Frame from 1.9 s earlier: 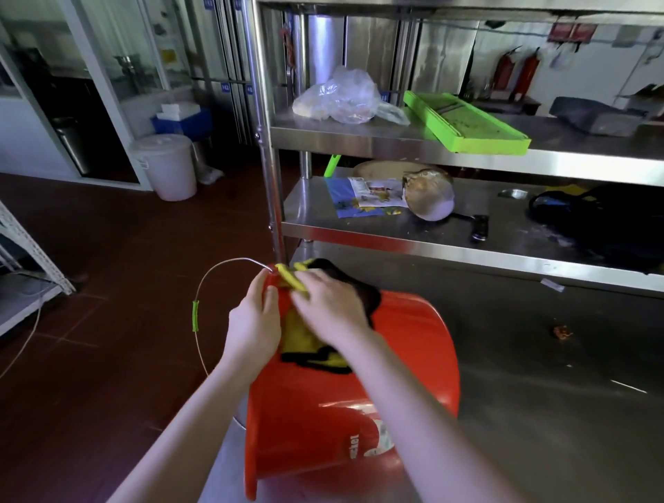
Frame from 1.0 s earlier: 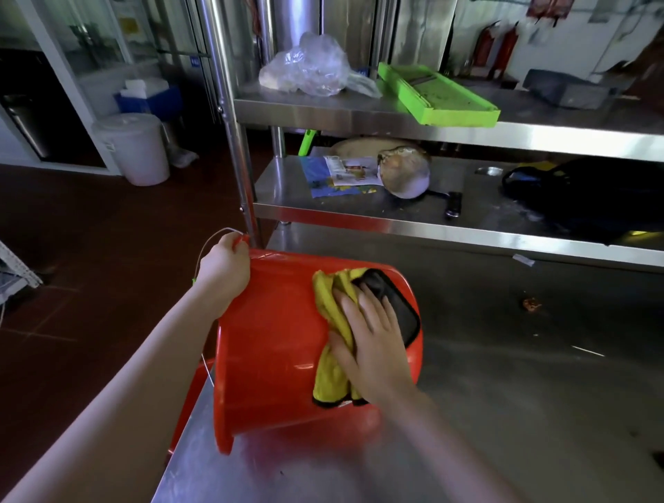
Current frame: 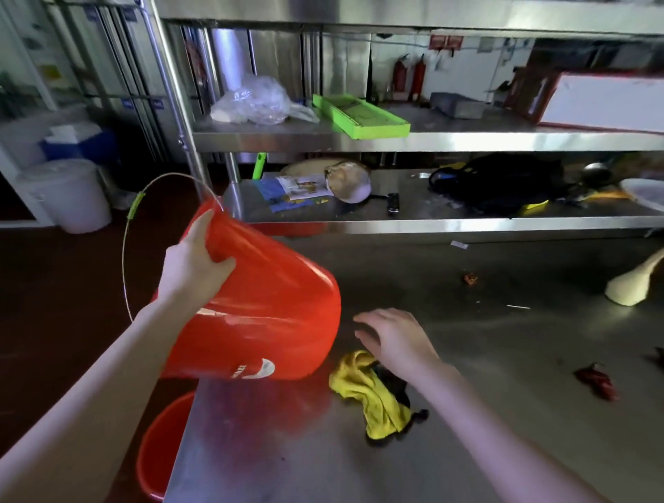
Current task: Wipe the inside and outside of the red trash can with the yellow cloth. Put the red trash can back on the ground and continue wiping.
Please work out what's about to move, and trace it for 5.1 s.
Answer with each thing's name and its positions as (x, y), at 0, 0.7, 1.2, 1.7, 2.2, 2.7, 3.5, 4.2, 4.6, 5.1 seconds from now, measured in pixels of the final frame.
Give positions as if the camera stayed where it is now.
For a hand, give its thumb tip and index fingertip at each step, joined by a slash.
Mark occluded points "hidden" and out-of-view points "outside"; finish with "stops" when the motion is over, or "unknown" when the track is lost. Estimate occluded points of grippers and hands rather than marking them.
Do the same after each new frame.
red plastic bucket with wire handle: (254, 306) (217, 338) (179, 334) (74, 370) outside outside (57, 495) outside stops
red plastic bucket with wire handle: (164, 448) (164, 448) (164, 448) (164, 448) (164, 448) (164, 448) (164, 448) (143, 432) (146, 429) (135, 460)
left hand: (230, 257)/(211, 206) (236, 343)/(237, 319) (51, 392)/(26, 381) outside outside outside outside (124, 495)/(114, 486) (155, 487)/(141, 476) outside
right hand: (357, 330)/(352, 312) (263, 279)/(295, 259) (220, 277)/(234, 227) (108, 302)/(123, 256) (27, 387)/(49, 347) (62, 473)/(77, 437) (92, 460)/(102, 437) (199, 444)/(214, 424) (218, 450)/(236, 424) (210, 485)/(221, 466)

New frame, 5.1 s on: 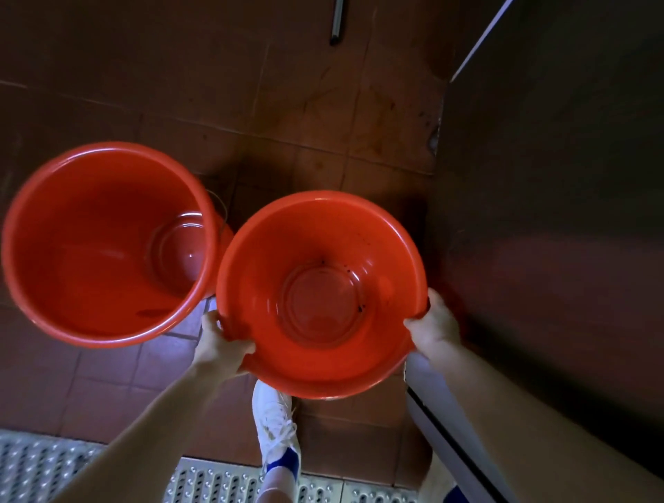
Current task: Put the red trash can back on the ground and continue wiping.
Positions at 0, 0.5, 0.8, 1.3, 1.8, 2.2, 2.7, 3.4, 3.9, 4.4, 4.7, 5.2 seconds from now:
left hand: (250, 349)/(228, 319) (74, 494)/(3, 390) unknown
right hand: (409, 321)/(418, 292) (582, 425)/(595, 307) unknown

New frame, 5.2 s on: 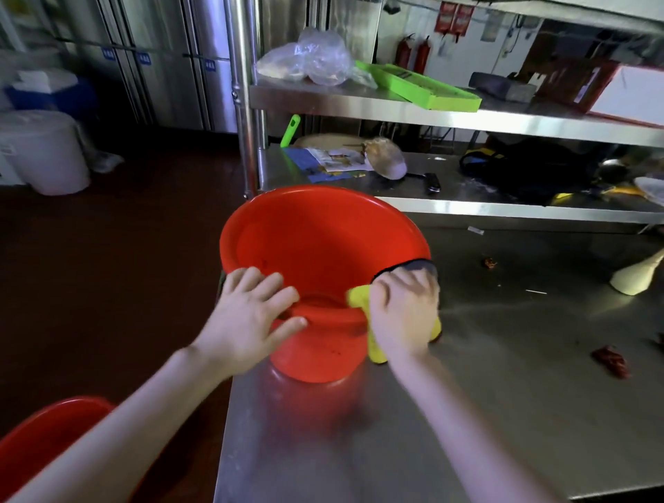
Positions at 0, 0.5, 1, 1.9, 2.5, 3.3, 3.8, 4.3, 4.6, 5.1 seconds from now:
red plastic bucket with wire handle: (325, 278) (326, 282) (318, 289) (330, 291) (334, 292) (335, 296) (340, 296) (335, 299) (328, 298) (327, 295)
yellow and black cloth: (392, 309) (412, 283) (405, 296) (412, 324) (420, 320) (399, 342) (421, 335) (424, 301) (400, 338) (401, 343)
left hand: (303, 315)/(287, 307) (284, 316)/(276, 298) (334, 340)/(318, 326) (319, 340)/(298, 325) (322, 336)/(299, 322) (343, 352)/(320, 337) (327, 344)/(303, 328) (307, 336)/(290, 317) (326, 352)/(304, 335) (330, 358)/(309, 345)
right hand: (387, 285)/(380, 300) (416, 261)/(409, 277) (399, 275)/(401, 295) (388, 296)/(386, 317) (394, 290)/(395, 315) (369, 316)/(373, 335) (385, 307)/(387, 329) (429, 279)/(423, 302) (363, 322)/(367, 334) (331, 320)/(344, 338)

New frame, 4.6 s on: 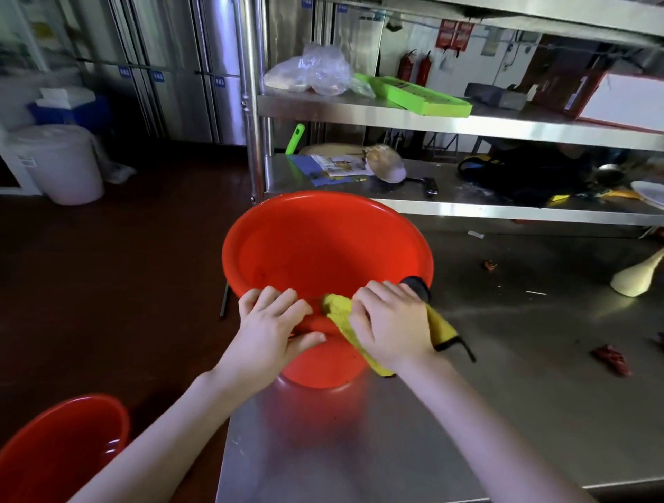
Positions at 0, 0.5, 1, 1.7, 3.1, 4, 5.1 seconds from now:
red plastic bucket with wire handle: (327, 282) (326, 279) (301, 292) (339, 290) (342, 259) (334, 267) (374, 267)
yellow and black cloth: (396, 326) (397, 328) (373, 380) (365, 358) (324, 325) (317, 302) (360, 321)
left hand: (325, 330)/(305, 318) (328, 334)/(310, 326) (223, 358)/(204, 316) (275, 355)/(257, 327) (286, 332)/(275, 319) (285, 330)/(274, 317) (311, 336)/(301, 318)
right hand: (359, 304)/(364, 316) (329, 301)/(342, 320) (297, 408)/(317, 389) (334, 372)/(328, 349) (302, 317)/(302, 295) (299, 289)/(305, 272) (338, 313)/(338, 295)

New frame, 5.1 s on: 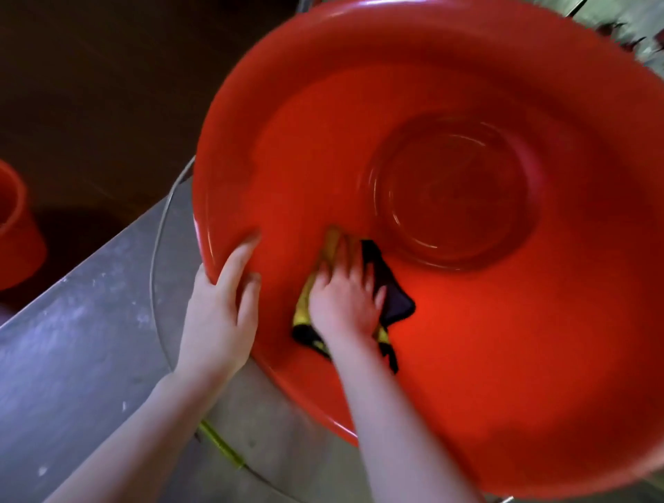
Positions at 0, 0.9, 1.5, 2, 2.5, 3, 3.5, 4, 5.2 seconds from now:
red plastic bucket with wire handle: (441, 233) (402, 213) (424, 205) (446, 252) (428, 226) (430, 226) (429, 224) (437, 211) (419, 219)
yellow and black cloth: (351, 299) (311, 269) (355, 246) (379, 305) (390, 282) (336, 291) (380, 269) (321, 301) (359, 263)
left hand: (252, 274)/(254, 234) (245, 270)/(235, 236) (242, 263)/(229, 207) (258, 299)/(270, 250) (256, 310)/(269, 272) (262, 300)/(270, 265) (249, 237)/(258, 168) (270, 286)/(257, 230) (287, 353)/(274, 288)
right hand: (326, 266)/(345, 238) (280, 237)/(304, 204) (335, 216)/(352, 198) (342, 278)/(355, 248) (362, 255)/(373, 235) (312, 261)/(331, 227) (354, 242)/(363, 219) (286, 279)/(287, 238) (327, 232)/(341, 211)

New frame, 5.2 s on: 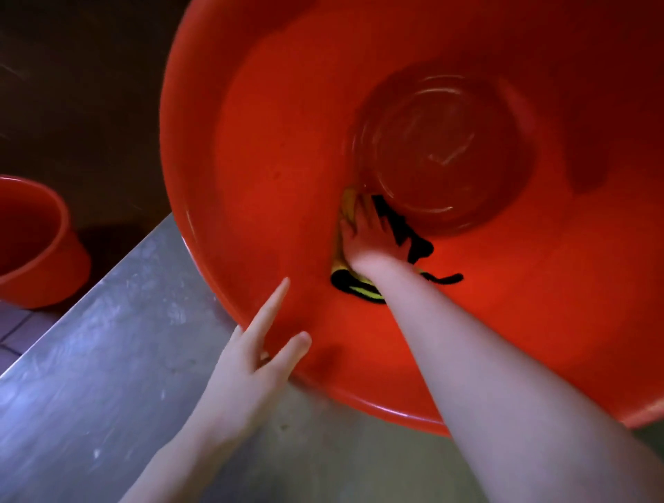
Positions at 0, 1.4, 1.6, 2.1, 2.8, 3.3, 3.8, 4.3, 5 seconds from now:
red plastic bucket with wire handle: (431, 192) (391, 190) (386, 187) (438, 221) (398, 194) (395, 177) (400, 176) (397, 165) (418, 93)
yellow and black cloth: (378, 249) (312, 274) (350, 232) (407, 269) (360, 250) (352, 236) (344, 258) (369, 232) (294, 216)
left hand: (308, 337)/(291, 275) (220, 266)/(218, 222) (230, 262)/(223, 215) (233, 243)/(237, 178) (247, 282)/(232, 240) (227, 264)/(229, 229) (209, 195)/(215, 155) (226, 227)/(233, 191) (174, 145)/(171, 54)
right hand: (342, 220)/(355, 198) (275, 256)/(291, 213) (325, 200)/(342, 181) (367, 250)/(372, 222) (325, 229)/(336, 199) (326, 206)/(339, 183) (303, 245)/(299, 207) (339, 203)/(354, 183) (275, 174)/(299, 150)

